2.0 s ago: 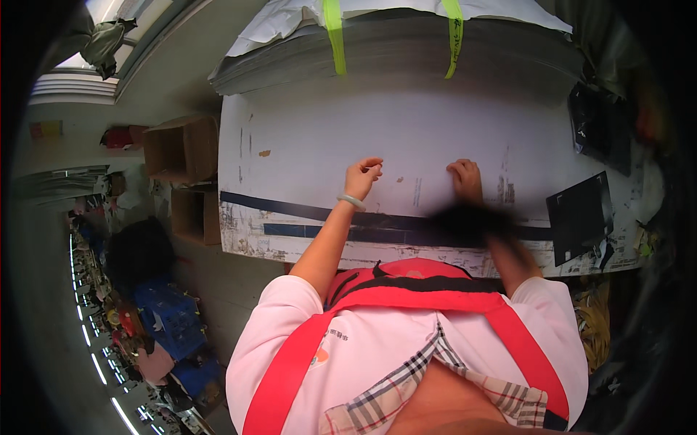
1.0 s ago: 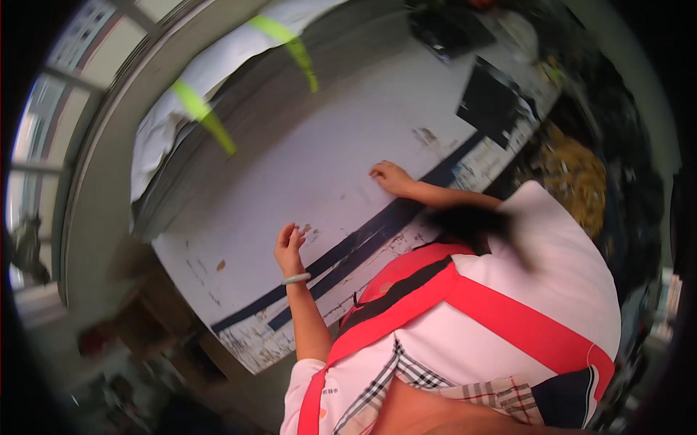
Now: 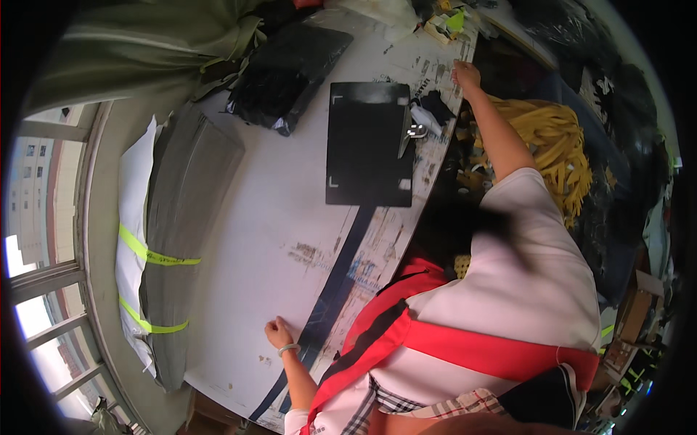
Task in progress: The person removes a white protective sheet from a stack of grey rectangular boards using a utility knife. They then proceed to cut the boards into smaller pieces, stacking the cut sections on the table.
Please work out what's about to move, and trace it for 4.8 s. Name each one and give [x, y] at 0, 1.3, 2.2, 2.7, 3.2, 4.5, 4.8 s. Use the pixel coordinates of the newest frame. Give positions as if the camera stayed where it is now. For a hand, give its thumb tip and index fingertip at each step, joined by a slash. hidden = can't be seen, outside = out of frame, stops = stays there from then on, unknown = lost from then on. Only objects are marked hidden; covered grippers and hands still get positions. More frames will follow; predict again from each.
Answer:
small metal utility knife: [455, 76] [278, 290] [282, 251] [224, 239] [223, 242] [208, 240] [208, 243]
left hand: [276, 314]/[280, 322] [281, 290]/[287, 286] [205, 247]/[197, 249] [195, 249]/[197, 249] [193, 253]/[194, 256] [186, 262]/[186, 253] [187, 258]/[188, 256]
right hand: [457, 59]/[458, 65] [288, 292]/[295, 292] [287, 254]/[293, 255] [229, 241]/[235, 240] [229, 243]/[233, 239] [211, 241]/[212, 238] [209, 244]/[209, 242]

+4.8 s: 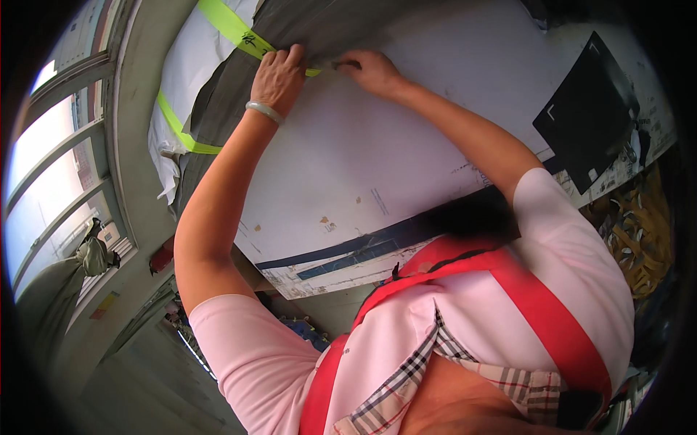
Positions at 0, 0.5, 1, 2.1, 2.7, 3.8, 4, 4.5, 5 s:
small metal utility knife: [339, 64] [333, 65] [326, 68] [315, 82] [311, 81] [301, 94] [308, 100] [310, 86] [308, 86]
left hand: [297, 71]/[298, 68] [294, 69]/[294, 73] [294, 68]/[293, 70] [291, 69]/[293, 70] [288, 70]/[291, 70] [277, 75]/[284, 69] [278, 75]/[286, 67] stops
right hand: [342, 66]/[338, 63] [335, 67]/[334, 67] [329, 73]/[328, 73] [321, 88]/[322, 90] [318, 85]/[318, 88] [307, 102]/[310, 104] [315, 104]/[316, 106] [317, 93]/[317, 95] [313, 92]/[316, 96]

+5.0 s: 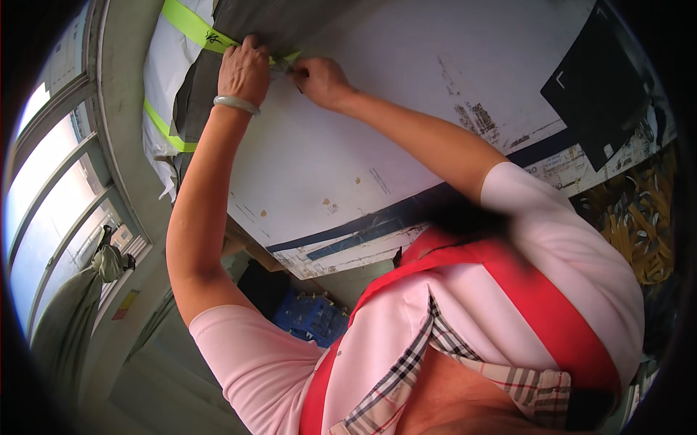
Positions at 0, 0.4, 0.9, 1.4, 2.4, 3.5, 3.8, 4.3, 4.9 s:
small metal utility knife: [289, 70] [285, 79] [325, 117] [346, 105] [238, 119] [272, 111] [250, 127] stops
plain neon green strap: [169, 135] [169, 135] [169, 135] [181, 153] [187, 144] [178, 150] [175, 150] [177, 163] [182, 162]
left hand: [259, 60]/[264, 56] [253, 66]/[258, 59] [266, 138]/[253, 125] [227, 135]/[217, 138] [240, 134]/[224, 136] [213, 130]/[214, 127] [213, 131]/[212, 134] [209, 140]/[212, 144] [217, 142]/[216, 136]
right hand: [295, 75]/[299, 79] [293, 87]/[298, 90] [331, 122]/[337, 122] [350, 113]/[354, 110] [244, 124]/[249, 117] [273, 117]/[281, 111] [249, 131]/[256, 125] stops

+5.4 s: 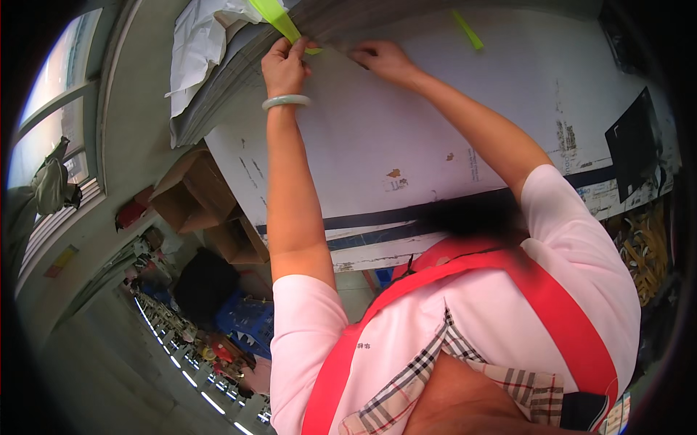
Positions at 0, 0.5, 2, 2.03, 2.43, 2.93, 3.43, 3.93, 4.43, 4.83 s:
small metal utility knife: [352, 54] [325, 50] [322, 57] [322, 57] [320, 59] [334, 55] [331, 50] [328, 51] stops
right hand: [354, 54]/[352, 53] [334, 52]/[335, 52] [333, 63]/[328, 60] [333, 64]/[329, 61] [333, 67]/[328, 64] [343, 58]/[342, 56] [339, 50]/[337, 47] [338, 55]/[331, 50] [333, 55]/[327, 52] [332, 58]/[327, 55]

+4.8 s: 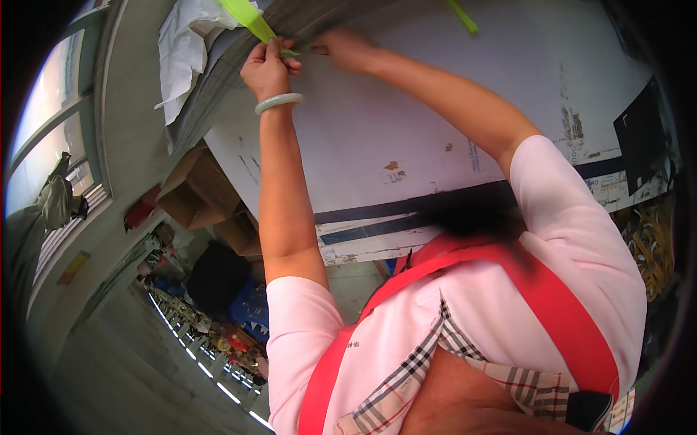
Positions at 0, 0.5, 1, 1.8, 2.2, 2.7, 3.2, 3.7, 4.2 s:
small metal utility knife: [311, 49] [303, 53] [332, 87] [650, 153] hidden hidden hidden hidden hidden
plain neon green strap: [255, 21] [251, 21] [235, 19] stops
wrinkled white paper sheet: [184, 53] [184, 53] [184, 53] [184, 53] [184, 53] [184, 53] [184, 53] [184, 53] outside
left hand: [272, 40]/[283, 40] [273, 37]/[281, 38] [217, 117]/[211, 109] [440, 163]/[442, 156] [460, 157]/[451, 161] [439, 143]/[426, 151] [451, 145]/[443, 153] [448, 144]/[448, 142] [408, 162]/[409, 157]
right hand: [317, 54]/[313, 51] [315, 56]/[309, 54] [343, 93]/[345, 91] [652, 160]/[649, 155] unknown

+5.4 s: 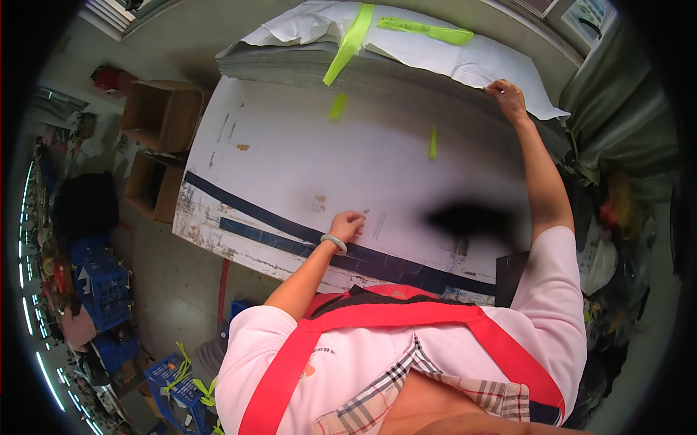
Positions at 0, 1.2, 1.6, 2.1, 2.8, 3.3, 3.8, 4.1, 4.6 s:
wrinkled white paper sheet: [403, 46] [368, 164] [368, 187] [358, 191] [359, 192] [346, 186] [312, 211] [300, 235] [205, 231]
smooth white paper sheet: hidden [412, 38] [404, 34] [388, 31] [392, 30] [378, 99] [355, 218] [347, 260] [221, 285]
left hand: [363, 220]/[365, 218] [323, 162]/[319, 157] [303, 198]/[301, 192] [303, 199]/[304, 195] [305, 201]/[306, 198] [312, 203]/[316, 196] [356, 233]/[363, 225] [305, 271]/[286, 243] [189, 250]/[196, 238]
right hand: [489, 89]/[490, 89] [454, 195]/[454, 188] [462, 61]/[462, 59] [441, 57]/[440, 51] [456, 56]/[456, 57] [375, 153]/[371, 151] [369, 250]/[353, 232] [355, 249]/[341, 236] [226, 284]/[216, 238]

